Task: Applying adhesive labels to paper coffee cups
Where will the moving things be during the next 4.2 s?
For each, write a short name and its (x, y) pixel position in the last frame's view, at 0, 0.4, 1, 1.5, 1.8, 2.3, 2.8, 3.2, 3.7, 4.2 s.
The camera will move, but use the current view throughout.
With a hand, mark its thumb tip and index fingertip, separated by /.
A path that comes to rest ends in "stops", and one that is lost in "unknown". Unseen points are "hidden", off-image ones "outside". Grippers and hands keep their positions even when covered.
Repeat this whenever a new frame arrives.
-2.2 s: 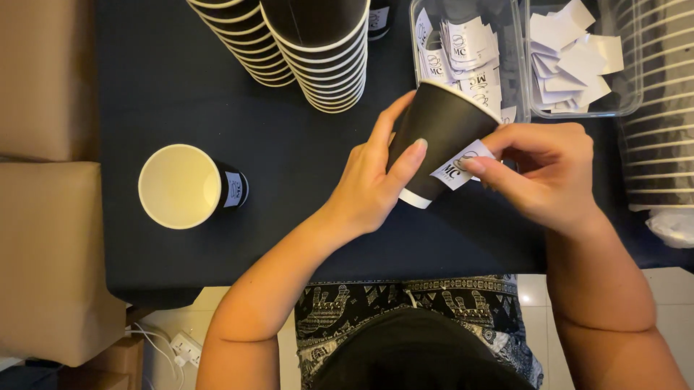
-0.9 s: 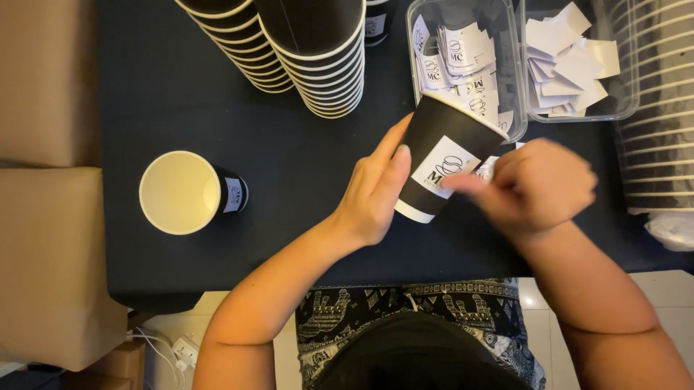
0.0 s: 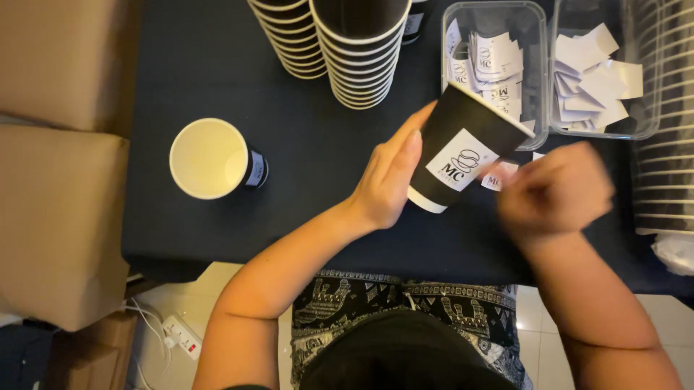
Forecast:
black paper cup: (464, 146) (149, 177) (202, 153) stops
white MC Coffee label: (461, 160) (228, 195) hidden hidden hidden hidden hidden hidden hidden hidden
white MC Coffee label: hidden (476, 117) (472, 115) (471, 130) (446, 124) (436, 122) stops
left hand: (412, 136)/(438, 103) (248, 196)/(141, 198) (256, 172)/(100, 202) (451, 128)/(458, 105) (434, 140)/(447, 130) (441, 148)/(440, 109) (444, 151)/(438, 111) stops
right hand: (476, 177)/(527, 185) (544, 92)/(553, 110) (477, 130)/(482, 112) (492, 130)/(486, 134) (472, 140)/(483, 120) (457, 155)/(456, 151) stops

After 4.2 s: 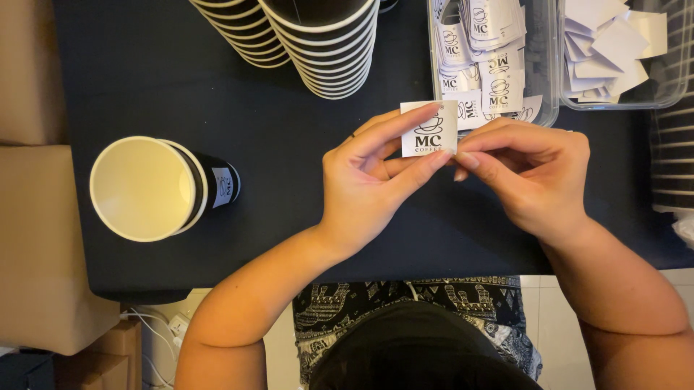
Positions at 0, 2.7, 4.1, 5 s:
black paper cup: (320, 13) (421, 121) (443, 171) (444, 172)
white MC Coffee label: (428, 128) (404, 288) (461, 197) (460, 190)
left hand: (441, 163)/(429, 112) (358, 148)/(415, 131) (431, 165)/(404, 89) (444, 183)/(404, 84)
right hand: (459, 157)/(457, 156) (441, 235)/(410, 183) (467, 174)/(486, 186) (458, 171)/(509, 158)

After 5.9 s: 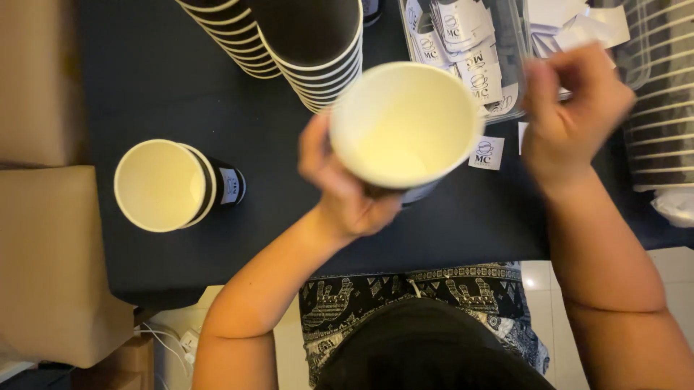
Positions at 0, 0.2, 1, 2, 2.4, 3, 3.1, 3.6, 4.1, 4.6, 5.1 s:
black paper cup: (403, 135) (305, 178) (151, 185) stops
white MC Coffee label: hidden hidden (470, 94) (419, 108) (422, 111) (428, 115) stops
left hand: (397, 198)/(327, 121) (262, 239)/(235, 170) (213, 206)/(58, 344) (433, 127)/(416, 111) (433, 133)/(416, 113) (438, 139)/(425, 112) stops
right hand: (533, 74)/(529, 95) (448, 97)/(455, 68) (491, 71)/(489, 66) (447, 126)/(448, 123) (454, 133)/(453, 129) (459, 140)/(459, 134) (460, 140)/(459, 135) stops

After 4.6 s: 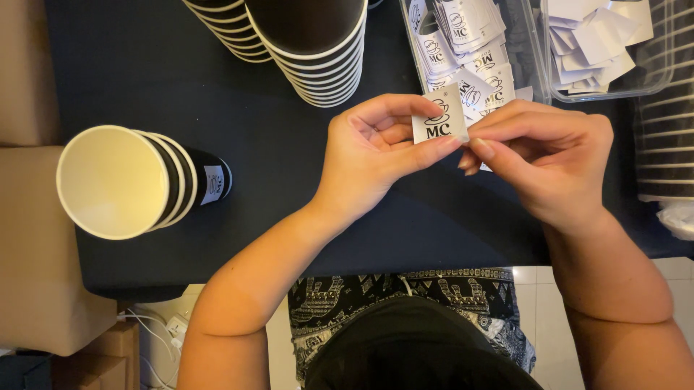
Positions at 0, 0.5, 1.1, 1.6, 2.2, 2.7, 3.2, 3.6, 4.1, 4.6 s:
black paper cup: (308, 22) (308, 22) (308, 22) (308, 22) (308, 22) (308, 22) (387, 53) (444, 76) (441, 112) (457, 131)
white MC Coffee label: (439, 117) (438, 116) (448, 128) (436, 86) (447, 120) (437, 166) (428, 205) (422, 233) (523, 129) (470, 159)
left hand: (449, 148)/(436, 114) (447, 147)/(436, 113) (457, 146)/(451, 122) (399, 108)/(396, 99) (418, 165)/(410, 154) (382, 82)/(268, 51) (372, 69)/(225, 27) (397, 110)/(424, 110) (402, 101)/(429, 77) (420, 118)/(431, 79)
right hand: (470, 145)/(470, 143) (470, 144)/(469, 143) (460, 136)/(466, 140) (692, 3)/(665, 15) (479, 132)/(469, 125) unknown

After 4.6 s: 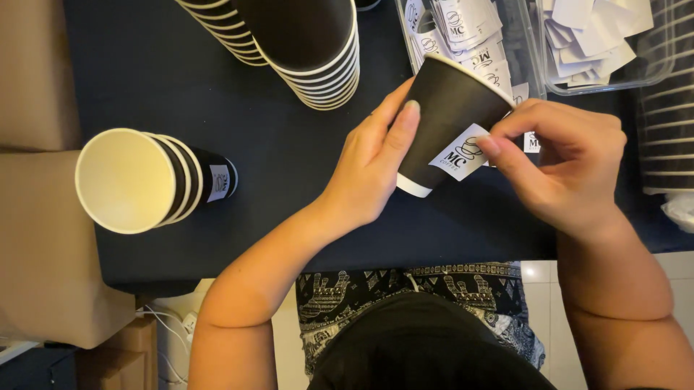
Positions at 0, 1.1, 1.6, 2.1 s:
black paper cup: (449, 125) (458, 128) (467, 138) (20, 237)
white MC Coffee label: (463, 152) (456, 144) (465, 175) (48, 222)
left hand: (411, 112)/(424, 74) (417, 121)/(438, 84) (416, 172)/(418, 81) (80, 219)/outside
right hand: (479, 133)/(491, 151) (451, 174)/(521, 166) (572, 80)/(596, 92) (472, 103)/(488, 87)

